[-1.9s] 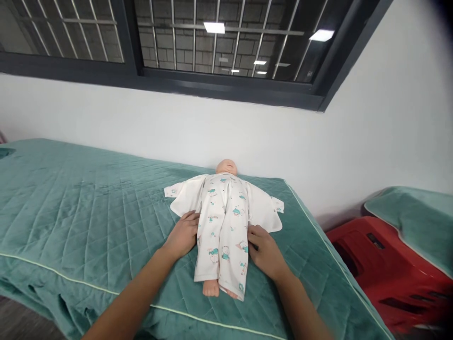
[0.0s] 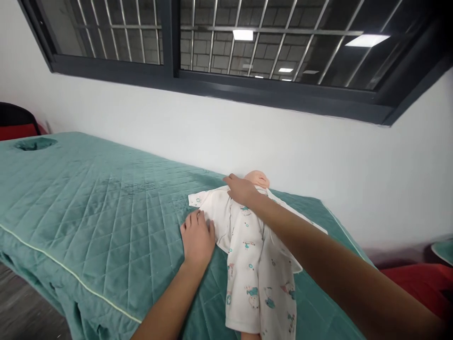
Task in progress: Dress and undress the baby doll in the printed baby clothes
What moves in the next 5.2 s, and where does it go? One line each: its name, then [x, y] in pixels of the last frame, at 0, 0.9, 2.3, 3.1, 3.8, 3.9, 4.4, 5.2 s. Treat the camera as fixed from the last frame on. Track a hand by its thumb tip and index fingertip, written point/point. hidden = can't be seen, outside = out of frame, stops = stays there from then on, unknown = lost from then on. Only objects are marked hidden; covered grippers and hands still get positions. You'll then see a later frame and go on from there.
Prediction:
white printed baby shirt: [244, 213] [259, 215] [256, 225] stops
left hand: [210, 221]/[205, 212] [276, 242]/[273, 244] [261, 188]/[263, 190] [259, 189]/[263, 191] [257, 193]/[263, 189] [257, 193]/[263, 190] [255, 190]/[260, 194] [259, 189]/[263, 191]
right hand: [231, 191]/[226, 185] [267, 189]/[259, 193] [268, 189]/[264, 190] [260, 195]/[262, 192] [262, 195]/[261, 190] [266, 193]/[263, 191] [263, 194]/[264, 192] [268, 196]/[262, 194]

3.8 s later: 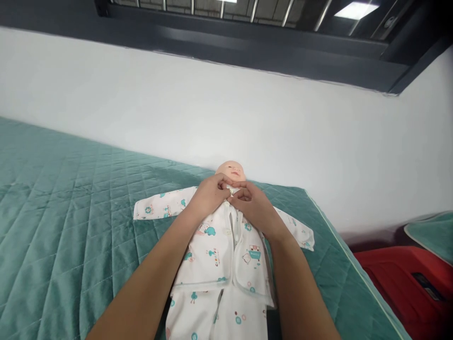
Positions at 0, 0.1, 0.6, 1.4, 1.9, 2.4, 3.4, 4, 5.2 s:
left hand: [226, 192]/[234, 186] [226, 192]/[234, 187] [223, 188]/[229, 193] [228, 187]/[235, 187] [222, 204]/[227, 204] [230, 209]/[230, 212] [229, 216]/[228, 219] [224, 218]/[227, 213] [227, 245]/[224, 244]
right hand: [231, 196]/[232, 186] [236, 193]/[233, 189] [233, 193]/[235, 189] [240, 196]/[233, 193] [248, 221]/[245, 213] [235, 214]/[236, 214] [228, 219]/[232, 212] [225, 224]/[230, 213] [233, 235]/[252, 253]

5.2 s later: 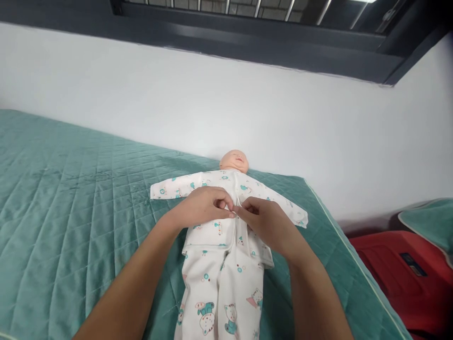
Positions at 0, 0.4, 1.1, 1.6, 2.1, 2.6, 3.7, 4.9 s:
left hand: [234, 213]/[231, 214] [237, 211]/[232, 214] [235, 209]/[231, 210] [230, 215]/[233, 213] [225, 214]/[233, 207] [227, 217]/[230, 210] [196, 185]/[204, 171] [151, 194]/[158, 182]
right hand: [239, 207]/[254, 221] [240, 196]/[251, 218] [241, 193]/[237, 214] [242, 192]/[240, 209] [242, 192]/[240, 210] [250, 190]/[246, 208] [255, 190]/[254, 181] [289, 220]/[298, 209]

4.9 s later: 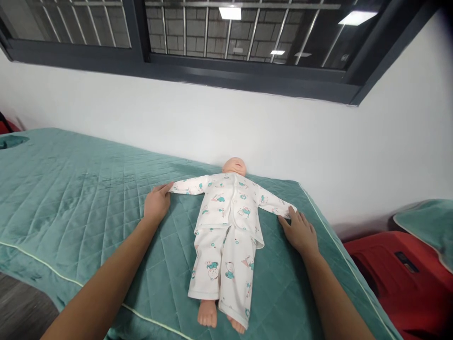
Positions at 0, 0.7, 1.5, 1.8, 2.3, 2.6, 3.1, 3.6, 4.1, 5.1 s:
left hand: [168, 192]/[173, 183] [171, 190]/[173, 184] [171, 189]/[173, 184] [168, 183]/[169, 178] [168, 183]/[170, 178] [169, 184]/[171, 179] [169, 184]/[171, 180] [167, 187]/[171, 182] [181, 239]/[187, 234] [186, 306]/[189, 304]
right hand: [282, 215]/[290, 207] [282, 214]/[291, 207] [281, 215]/[290, 207] [282, 214]/[291, 207] [282, 214]/[291, 207] [281, 214]/[291, 207] [281, 214]/[291, 207] [282, 216]/[295, 211] [266, 259]/[270, 239] [224, 317]/[213, 308]

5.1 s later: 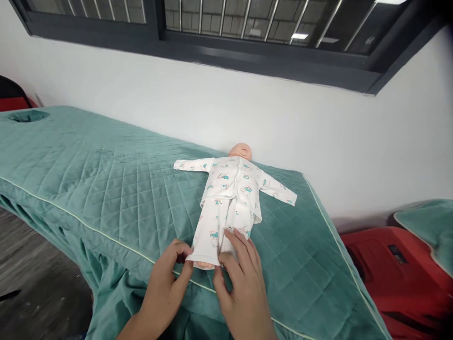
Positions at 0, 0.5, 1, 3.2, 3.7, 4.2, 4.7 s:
left hand: [192, 254]/[194, 254] [213, 267]/[225, 255] [216, 264]/[225, 260] unknown
right hand: [223, 264]/[214, 256] [240, 275]/[243, 258] [248, 280]/[243, 277] unknown

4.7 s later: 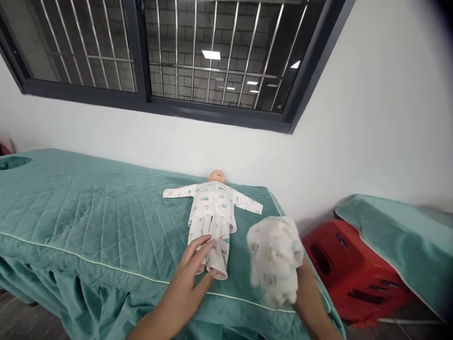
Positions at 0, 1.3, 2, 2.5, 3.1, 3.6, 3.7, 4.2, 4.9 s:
left hand: [212, 267]/[215, 240] [215, 184]/[219, 182] stops

